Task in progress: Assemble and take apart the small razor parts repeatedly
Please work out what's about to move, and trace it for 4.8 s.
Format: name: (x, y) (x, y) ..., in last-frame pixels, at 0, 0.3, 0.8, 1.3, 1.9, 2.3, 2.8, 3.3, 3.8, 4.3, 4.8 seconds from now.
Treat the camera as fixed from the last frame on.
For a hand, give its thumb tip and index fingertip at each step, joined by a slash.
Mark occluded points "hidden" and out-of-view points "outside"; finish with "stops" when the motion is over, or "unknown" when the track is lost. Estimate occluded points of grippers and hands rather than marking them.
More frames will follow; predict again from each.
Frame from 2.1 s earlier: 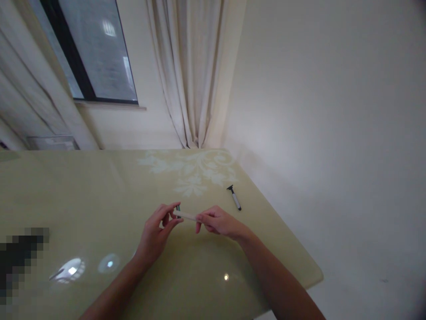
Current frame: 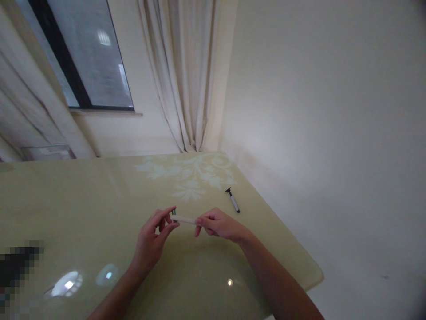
white toothbrush with dark bristles: (192, 221) (195, 218) (194, 221) (189, 222) (191, 219) (192, 219) (195, 220) (236, 188) (245, 184) (246, 189) (249, 196)
green and black razor cartridge: (174, 215) (174, 215) (176, 218) (177, 216) (174, 217) (177, 219) (176, 218) (204, 215) (218, 198) (216, 198) (215, 200)
left hand: (177, 220)/(176, 208) (176, 220)/(175, 208) (179, 221)/(177, 208) (179, 222)/(178, 208) (178, 221)/(176, 208) (179, 222)/(178, 207) (178, 221)/(177, 207) (206, 219)/(205, 210) (220, 203)/(217, 197) stops
right hand: (196, 220)/(195, 235) (197, 218)/(196, 234) (196, 220)/(195, 235) (196, 218)/(195, 235) (198, 216)/(196, 232) (196, 218)/(195, 236) (197, 220)/(195, 236) (229, 182)/(222, 190) (235, 183)/(232, 187) (237, 187)/(235, 189) (245, 195)/(243, 196)

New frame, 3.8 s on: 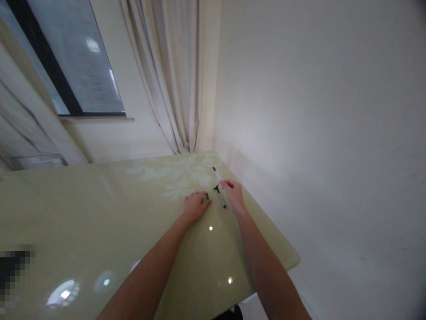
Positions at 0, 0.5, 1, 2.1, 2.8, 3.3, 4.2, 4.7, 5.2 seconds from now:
white toothbrush with dark bristles: (220, 180) (224, 184) (231, 192) (230, 192) (224, 193) stops
silver and black razor handle: (221, 198) (221, 198) (221, 198) (221, 198) (221, 198) (221, 198) (220, 194) (220, 196) (160, 207)
green and black razor cartridge: (207, 196) (205, 197) (204, 198) (205, 199) (205, 199) (205, 199) (192, 201) (130, 215) (129, 217)
green and black razor cartridge: (216, 188) (216, 188) (216, 188) (216, 188) (216, 188) (216, 188) (215, 188) (214, 189) (155, 198)
left hand: (210, 201)/(207, 196) (206, 200)/(205, 194) (207, 201)/(204, 197) (207, 201)/(203, 194) (198, 209)/(203, 216) (193, 229)/(179, 243) (193, 204)/(192, 199) (132, 215)/(131, 212) (132, 217)/(131, 213)
right hand: (222, 181)/(219, 185) (225, 185)/(224, 187) (233, 193)/(232, 193) (232, 191)/(236, 190) (197, 198)/(201, 210) (183, 214)/(191, 221) (221, 191)/(222, 194) (220, 197)/(220, 197) (160, 209)/(161, 206)

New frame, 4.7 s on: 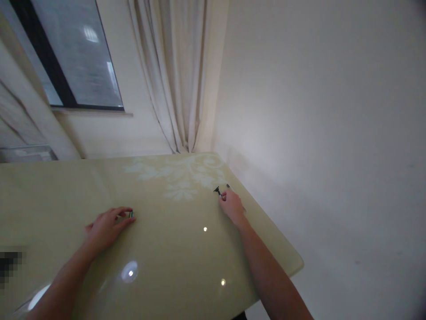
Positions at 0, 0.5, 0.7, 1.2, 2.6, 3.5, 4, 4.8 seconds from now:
white toothbrush with dark bristles: (229, 188) (229, 188) (229, 188) (229, 188) (166, 206) stops
silver and black razor handle: (222, 197) (162, 206) (154, 210) (153, 215) (152, 213) (183, 211) (188, 209) (181, 224)
green and black razor cartridge: (216, 189) (156, 197) (151, 200) (151, 201) (149, 200) (181, 195) (179, 202) (171, 223)
left hand: (132, 215)/(131, 212) (132, 217)/(130, 212) (130, 217)/(130, 213) (132, 212)/(128, 205) (157, 218)/(150, 230) (182, 230)/(175, 239) (168, 215)/(173, 213) (172, 229)/(176, 211)
right hand: (221, 198)/(221, 198) (162, 209)/(162, 206) (153, 212)/(155, 207) (181, 199)/(186, 195) (165, 214)/(165, 203) (177, 209)/(175, 219) (188, 203)/(182, 220) (179, 219)/(178, 237)

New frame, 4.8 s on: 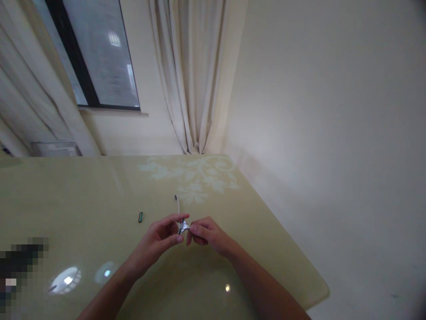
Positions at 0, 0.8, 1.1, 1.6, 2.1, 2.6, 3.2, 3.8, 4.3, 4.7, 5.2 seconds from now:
silver and black razor handle: (192, 229) (191, 230) (191, 230) (189, 230) (190, 229) (197, 222) (228, 197) (237, 194) (223, 200) (211, 209) (196, 218)
green and black razor cartridge: (140, 217) (140, 217) (140, 217) (140, 217) (140, 217) (140, 217) (140, 217) (140, 217) (154, 219) (167, 221) (186, 224)
green and black razor cartridge: (182, 228) (181, 227) (182, 226) (181, 226) (181, 226) (177, 219) (218, 198) (225, 199) stops
left hand: (183, 235)/(188, 215) (183, 235)/(187, 219) (182, 236)/(186, 219) (183, 235)/(187, 218) (183, 235)/(187, 218) (180, 227)/(181, 211) (218, 206)/(220, 198) (226, 205)/(222, 196) (170, 204)/(171, 204) unknown
right hand: (191, 225)/(188, 243) (190, 226)/(187, 244) (190, 227)/(187, 243) (189, 227)/(190, 242) (189, 226)/(191, 242) (197, 213)/(193, 231) (232, 186)/(223, 195) (242, 183)/(233, 192) (227, 188)/(218, 199) (210, 197)/(204, 211) (188, 221)/(185, 228)

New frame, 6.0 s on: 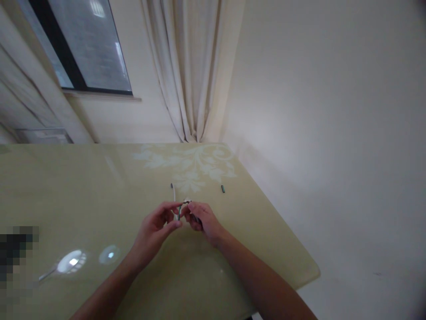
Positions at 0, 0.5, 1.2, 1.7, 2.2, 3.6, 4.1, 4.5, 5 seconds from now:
white toothbrush with dark bristles: (175, 196) (175, 196) (175, 196) (175, 196) (175, 196) (174, 201) (174, 202) (214, 187) (245, 173)
silver and black razor handle: (192, 212) (185, 213) (184, 214) (185, 214) (188, 214) (241, 184) (238, 185) (240, 190) (240, 190)
green and black razor cartridge: (179, 212) (175, 211) (176, 212) (176, 213) (176, 213) (235, 179) stops
left hand: (181, 220)/(180, 205) (175, 219)/(178, 203) (178, 220)/(177, 206) (177, 223)/(178, 207) (178, 220)/(179, 206) (182, 212)/(171, 222) (175, 210)/(168, 222) (209, 206)/(202, 217) (217, 192)/(212, 182)
right hand: (189, 205)/(182, 217) (185, 212)/(177, 220) (183, 213)/(182, 227) (183, 213)/(190, 230) (183, 215)/(182, 225) (238, 182)/(237, 185) (237, 181)/(237, 185) (221, 185)/(208, 192) (247, 172)/(241, 184)

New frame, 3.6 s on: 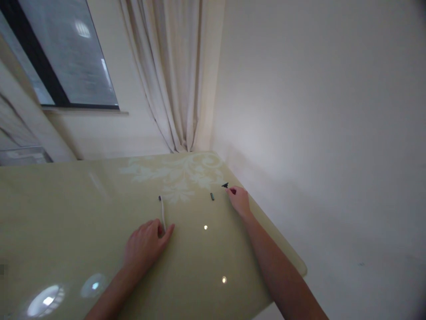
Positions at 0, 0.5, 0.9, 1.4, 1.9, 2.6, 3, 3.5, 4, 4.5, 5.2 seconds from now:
white toothbrush with dark bristles: (163, 214) (163, 215) (203, 196) (234, 179) (225, 184) (178, 210) (184, 214) (185, 215) (184, 217) (187, 211) (183, 214)
green and black razor cartridge: (212, 196) (212, 196) (212, 196) (212, 196) (204, 200) (162, 223) (168, 229) (168, 229) (167, 227) (173, 227) (171, 226)
left hand: (172, 225)/(160, 237) (164, 224)/(158, 237) (197, 215)/(192, 227) (208, 200)/(202, 191) (206, 204)/(202, 199) (166, 230)/(162, 216) (171, 236)/(167, 221) (171, 236)/(169, 220) (171, 234)/(165, 221) (172, 235)/(170, 228) (177, 234)/(178, 219)
right hand: (227, 189)/(227, 192) (226, 187)/(227, 191) (208, 192)/(196, 201) (233, 178)/(229, 190) (220, 185)/(223, 198) (168, 215)/(168, 224) (170, 226)/(173, 232) (170, 227)/(173, 232) (169, 227)/(173, 232) (176, 222)/(180, 223) (170, 225)/(170, 226)

